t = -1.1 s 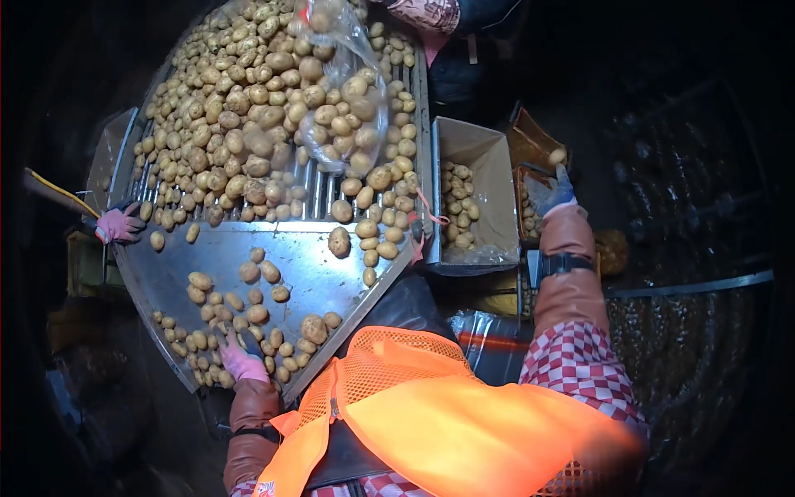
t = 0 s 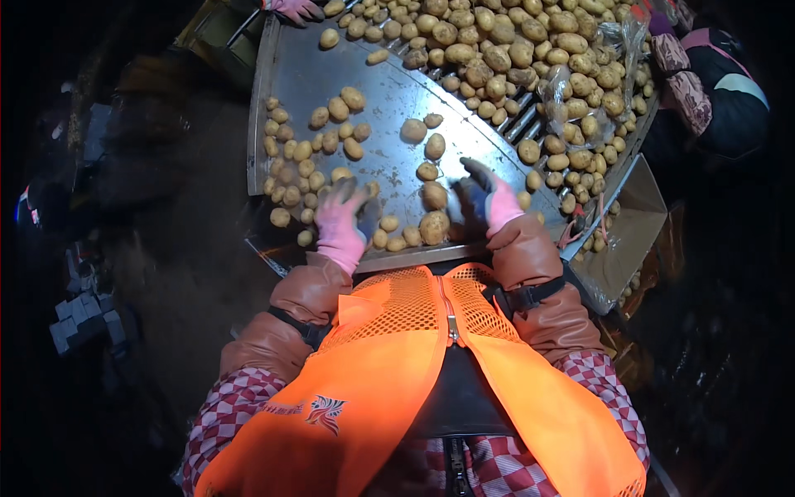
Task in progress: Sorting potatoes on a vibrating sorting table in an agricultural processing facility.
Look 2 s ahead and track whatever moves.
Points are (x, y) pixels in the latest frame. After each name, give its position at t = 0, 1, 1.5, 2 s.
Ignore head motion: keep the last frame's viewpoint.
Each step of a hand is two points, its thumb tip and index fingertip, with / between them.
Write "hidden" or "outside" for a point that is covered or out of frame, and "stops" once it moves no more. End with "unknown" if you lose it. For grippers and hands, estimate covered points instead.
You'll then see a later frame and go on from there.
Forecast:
large blemished potato: (435, 227) (437, 205) (466, 230) (576, 292)
large brownish potato: (434, 195) hidden hidden (582, 260)
left hand: (369, 209)/(366, 192) (433, 217)/(434, 186) (363, 192)/(369, 168) (387, 151)/(392, 133)
right hand: (469, 187)/(470, 164) (470, 190)/(451, 187) (464, 203)/(440, 195) (588, 288)/(584, 245)

